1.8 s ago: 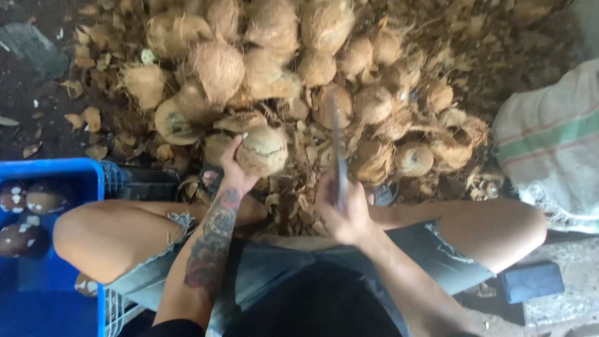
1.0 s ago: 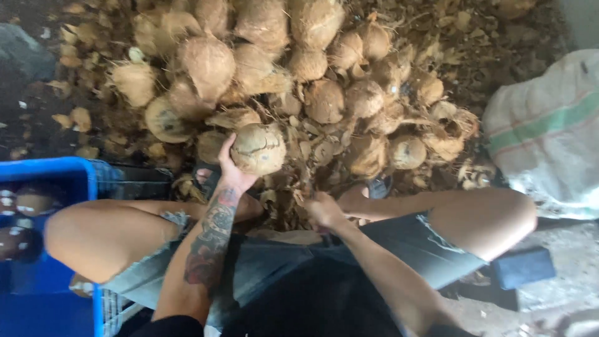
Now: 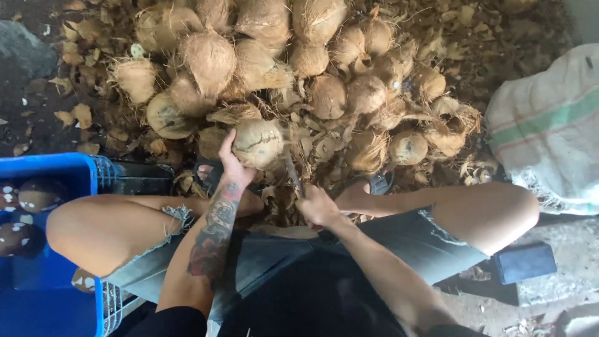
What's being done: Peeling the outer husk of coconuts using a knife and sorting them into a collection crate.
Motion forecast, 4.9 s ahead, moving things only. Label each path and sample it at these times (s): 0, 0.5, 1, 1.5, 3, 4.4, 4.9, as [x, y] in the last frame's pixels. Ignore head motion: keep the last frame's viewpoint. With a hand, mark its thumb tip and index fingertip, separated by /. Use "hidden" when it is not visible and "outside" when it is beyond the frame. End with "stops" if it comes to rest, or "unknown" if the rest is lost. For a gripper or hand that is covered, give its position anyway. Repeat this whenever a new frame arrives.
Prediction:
curved steel knife: [290, 167] [284, 164] [328, 179] [336, 183] [308, 165] [288, 168] [336, 182]
right hand: [298, 205]/[302, 210] [293, 205]/[292, 200] [295, 192]/[294, 197] [301, 194]/[297, 187] [307, 199]/[308, 205] [300, 205]/[305, 192] [316, 187]/[318, 183]

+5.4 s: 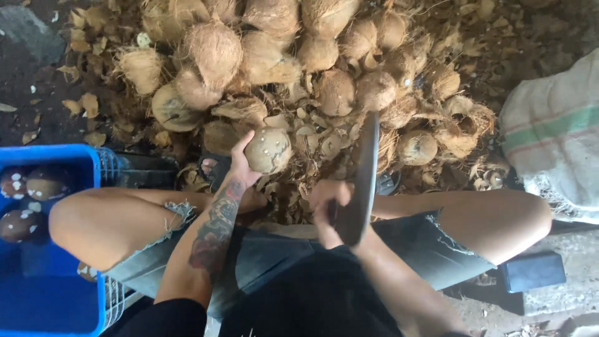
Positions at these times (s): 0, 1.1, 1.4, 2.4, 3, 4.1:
curved steel knife: [363, 187] [307, 177] [316, 148] [308, 170] [395, 191] [374, 193]
left hand: [253, 134]/[264, 132] [244, 119]/[257, 121] [250, 129]/[265, 132] [251, 128]/[262, 127] [240, 130]/[253, 127] [240, 134]/[252, 130]
right hand: [333, 192]/[332, 190] [312, 199]/[309, 200] [317, 180]/[316, 190] [312, 196]/[315, 202] [295, 181]/[296, 182] [335, 179]/[343, 189]

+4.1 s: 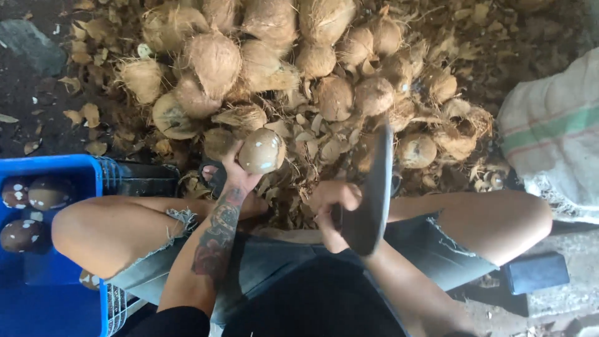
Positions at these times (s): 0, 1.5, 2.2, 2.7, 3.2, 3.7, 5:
round coconut with white chipped spots: [261, 152] [267, 160] [269, 164] [267, 150] [261, 149] [254, 142] [253, 143]
curved steel knife: [374, 197] [322, 156] [356, 213] [327, 172] [320, 168] [321, 160] [291, 185]
left hand: [240, 141]/[251, 137] [259, 142]/[262, 140] [256, 139]/[263, 143] [242, 138]/[257, 134] [236, 131]/[259, 128] [219, 129]/[262, 118] [222, 136]/[239, 130]
right hand: [334, 183]/[343, 193] [319, 204]/[319, 206] [312, 205]/[311, 202] [299, 243]/[308, 247] [312, 202]/[316, 202] [312, 207]/[315, 225] [293, 213]/[294, 207]

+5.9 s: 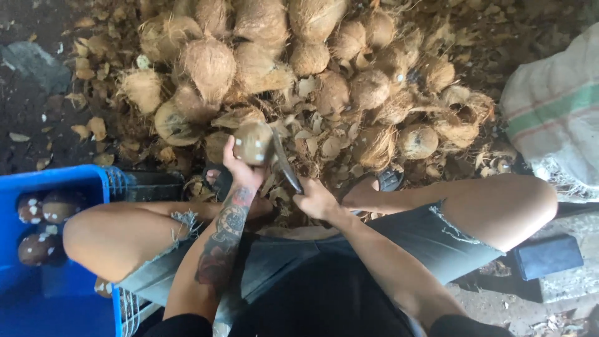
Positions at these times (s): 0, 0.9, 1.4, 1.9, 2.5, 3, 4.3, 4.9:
round coconut with white chipped spots: [255, 143] [268, 148] [269, 146] [254, 152] [230, 118] outside [135, 243] hidden
curved steel knife: [285, 163] [297, 165] [303, 142] [323, 136] [333, 146] stops
left hand: [231, 139]/[246, 134] [250, 121]/[261, 130] [261, 122]/[258, 127] [235, 134]/[244, 139] [178, 107]/[214, 101] outside [101, 236]/[94, 232] [159, 77]/[152, 56]
right hand: [298, 199]/[301, 200] [310, 198]/[310, 183] [308, 178]/[312, 165] [308, 161]/[327, 152] [240, 115]/[254, 88] outside [72, 191]/[83, 189] [242, 2]/[244, 18]

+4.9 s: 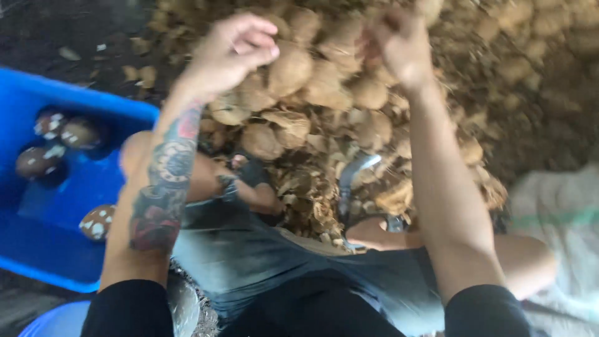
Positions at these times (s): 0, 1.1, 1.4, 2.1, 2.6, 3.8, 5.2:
curved steel knife: [350, 174] [356, 171] [368, 160] [388, 156] [337, 174] hidden [373, 161]
brown fibrous coconut: [289, 128] [292, 121] [314, 124] [325, 148] [308, 148] [336, 152] [350, 158]
strip of coconut husk: hidden hidden hidden hidden hidden [368, 135] [448, 112]
left hand: [275, 53]/[276, 34] [313, 139]/[277, 123] [308, 132]/[308, 129] [307, 118]/[331, 127] [293, 130]/[307, 134] [316, 117]/[327, 136] [342, 130]/[352, 135]
right hand: [371, 23]/[365, 36] [342, 198]/[346, 196] [348, 163]/[350, 170] [372, 176]/[368, 169] [336, 213]/[334, 211] [337, 142]/[349, 127] [491, 131]/[493, 127]

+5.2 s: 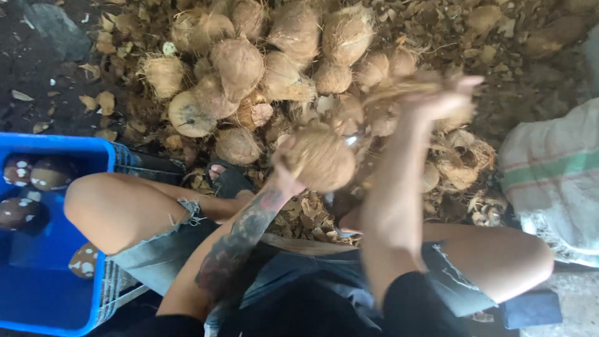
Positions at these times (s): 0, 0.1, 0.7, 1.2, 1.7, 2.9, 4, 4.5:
curved steel knife: [350, 150] [350, 150] [350, 150] [350, 150] [350, 150] [395, 200] [304, 187] [301, 187]
brown fibrous coconut: [318, 159] [311, 172] [312, 182] [298, 164] [274, 161] stops
strip of coconut husk: [412, 91] [537, 81] hidden hidden hidden hidden hidden hidden
small tuft of husk fibers: hidden hidden [343, 145] [482, 136] hidden hidden hidden hidden
left hand: [303, 132]/[319, 133] [298, 134]/[317, 134] [312, 154]/[315, 158] [283, 141]/[303, 146] [265, 131]/[286, 138] [259, 142]/[276, 145] [259, 142]/[270, 147] [264, 141]/[276, 145]
right hand: [457, 105]/[462, 98] [510, 51]/[514, 64] [333, 151]/[339, 147] [467, 138]/[490, 132] [382, 156]/[387, 152] [328, 219]/[330, 216] [310, 227]/[311, 236] [308, 224]/[310, 235]

